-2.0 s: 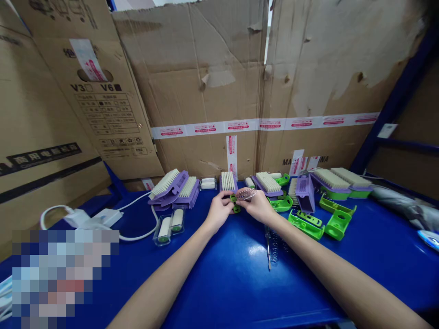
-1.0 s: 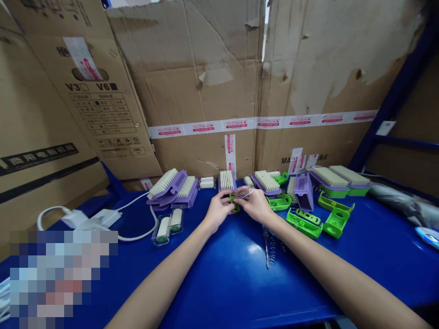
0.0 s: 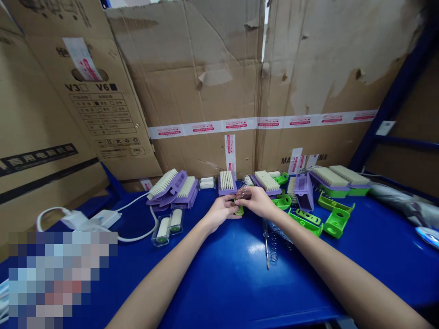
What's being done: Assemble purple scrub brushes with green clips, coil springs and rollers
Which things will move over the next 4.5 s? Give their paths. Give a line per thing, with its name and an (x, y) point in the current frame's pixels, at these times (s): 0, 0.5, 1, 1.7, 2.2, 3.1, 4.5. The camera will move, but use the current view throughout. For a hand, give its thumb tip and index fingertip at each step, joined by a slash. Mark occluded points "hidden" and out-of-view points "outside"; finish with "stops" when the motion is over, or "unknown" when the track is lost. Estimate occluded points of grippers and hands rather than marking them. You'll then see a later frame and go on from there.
metal coil spring: (241, 194) (240, 187) (244, 198) (240, 198) (239, 199) (230, 192) (232, 189)
left hand: (243, 210)/(241, 197) (244, 211)/(243, 199) (244, 213)/(244, 201) (243, 216)/(246, 206) (241, 221)/(244, 213) (238, 212)/(240, 195) (242, 207)/(238, 194)
right hand: (237, 201)/(236, 199) (240, 209)/(236, 200) (239, 212)/(239, 204) (240, 213)/(239, 206) (240, 215)/(240, 206) (239, 204)/(234, 194) (240, 201)/(234, 193)

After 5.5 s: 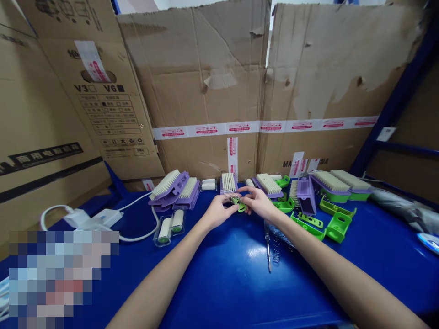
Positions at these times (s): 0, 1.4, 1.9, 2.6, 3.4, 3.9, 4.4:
flat green plastic clip: (238, 204) (238, 206) (236, 205) (234, 207) (234, 215) stops
metal coil spring: (232, 196) (234, 197) (245, 185) (243, 187) (234, 198) stops
left hand: (241, 205)/(243, 197) (240, 203)/(237, 203) (239, 210)/(241, 199) (242, 211)/(243, 204) (237, 195)/(235, 196) (241, 204)/(240, 194) (235, 198)/(235, 199)
right hand: (240, 200)/(236, 192) (242, 204)/(239, 195) (243, 204)/(240, 195) (243, 208)/(238, 198) (238, 212)/(233, 204) (237, 193)/(236, 193) (241, 190)/(243, 193)

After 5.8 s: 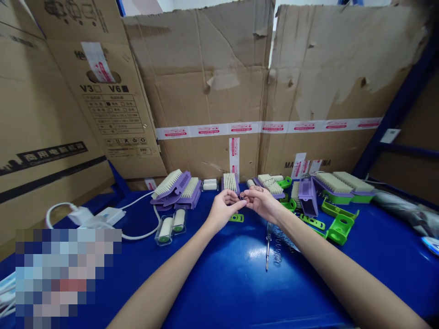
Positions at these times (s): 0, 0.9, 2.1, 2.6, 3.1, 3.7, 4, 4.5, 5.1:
flat green plastic clip: (236, 218) (236, 218) (230, 217) (229, 214) (233, 210) (235, 194) stops
metal coil spring: (241, 197) (242, 195) (252, 194) (249, 197) (249, 199) (254, 195) (254, 198) stops
left hand: (247, 203)/(239, 200) (243, 198)/(239, 197) (232, 214)/(224, 209) (236, 213)/(228, 204) (236, 203)/(230, 200) (238, 196)/(236, 186) (235, 192)/(236, 187) (236, 194)/(236, 186) (241, 202)/(237, 187)
right hand: (244, 193)/(252, 194) (238, 198)/(239, 195) (239, 199)/(241, 196) (238, 204)/(238, 201) (237, 205)/(237, 202) (239, 199)/(239, 193) (237, 200)/(236, 194) (237, 201)/(236, 197) (237, 203)/(235, 193)

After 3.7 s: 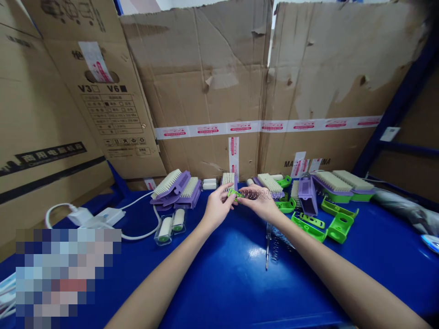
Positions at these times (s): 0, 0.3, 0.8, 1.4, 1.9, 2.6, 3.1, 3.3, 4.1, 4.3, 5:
flat green plastic clip: (234, 194) (235, 195) (235, 196) (234, 197) (233, 203) (235, 206) (238, 210) (239, 211) (237, 214) (235, 215) (238, 202)
metal coil spring: (254, 195) (254, 198) (255, 199) (252, 200) (248, 201) (243, 196) (246, 197) (246, 198) (247, 203) (250, 211) (232, 186)
left hand: (237, 195)/(235, 185) (234, 191)/(235, 186) (236, 194)/(235, 186) (240, 201)/(236, 186) (239, 202)/(236, 189) (238, 204)/(242, 193) (243, 207)/(243, 200) (246, 210)/(245, 203) (245, 211)/(247, 207) (243, 213)/(246, 210) (240, 204)/(242, 193)
right hand: (238, 198)/(238, 193) (236, 199)/(235, 193) (237, 200)/(236, 197) (237, 202)/(234, 193) (238, 203)/(234, 199) (237, 203)/(234, 202) (237, 211)/(239, 205) (236, 211)/(240, 206) (236, 213)/(239, 209) (235, 214)/(238, 207) (239, 198)/(237, 192)

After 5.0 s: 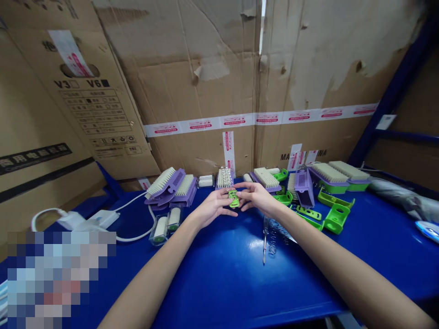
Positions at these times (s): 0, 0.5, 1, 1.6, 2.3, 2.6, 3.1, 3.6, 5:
metal coil spring: (227, 182) (229, 186) (230, 185) (233, 179) (229, 185) (233, 190) (230, 189) (238, 190) (216, 192)
left hand: (235, 201)/(237, 189) (239, 203)/(239, 189) (238, 203)/(237, 189) (240, 202)/(239, 189) (241, 204)/(237, 196) (238, 205)/(238, 197) (240, 204)/(237, 199) (240, 205)/(238, 201) (231, 192)/(231, 192)
right hand: (235, 195)/(232, 188) (237, 199)/(234, 187) (236, 195)/(235, 187) (236, 193)/(236, 188) (237, 196)/(234, 192) (236, 197)/(234, 191) (236, 196)/(233, 193) (238, 198)/(232, 196) (229, 198)/(223, 193)

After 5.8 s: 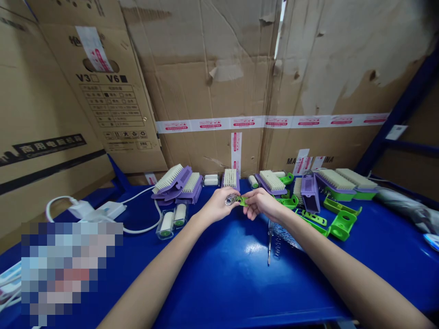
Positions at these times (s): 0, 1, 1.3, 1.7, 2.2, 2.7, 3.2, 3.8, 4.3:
flat green plastic clip: (241, 201) (241, 200) (242, 201) (241, 201) (243, 201) (246, 211) (239, 199) (242, 203) (236, 199)
metal coil spring: (231, 199) (234, 197) (235, 202) (235, 202) (238, 203) (239, 204) (240, 184) (240, 186) (243, 181)
left hand: (240, 202)/(243, 198) (240, 199)/(240, 197) (240, 203)/(243, 198) (239, 204)/(242, 203) (241, 204)/(244, 203) (247, 212)/(252, 211) (247, 202)/(242, 201) (244, 202)/(246, 202) (233, 196)/(233, 194)
right hand: (246, 204)/(241, 204) (245, 203)/(238, 201) (248, 206)/(239, 205) (246, 203)/(239, 201) (248, 199)/(242, 200) (249, 205)/(247, 209) (246, 198)/(243, 198) (246, 198)/(242, 199) (242, 200)/(236, 185)

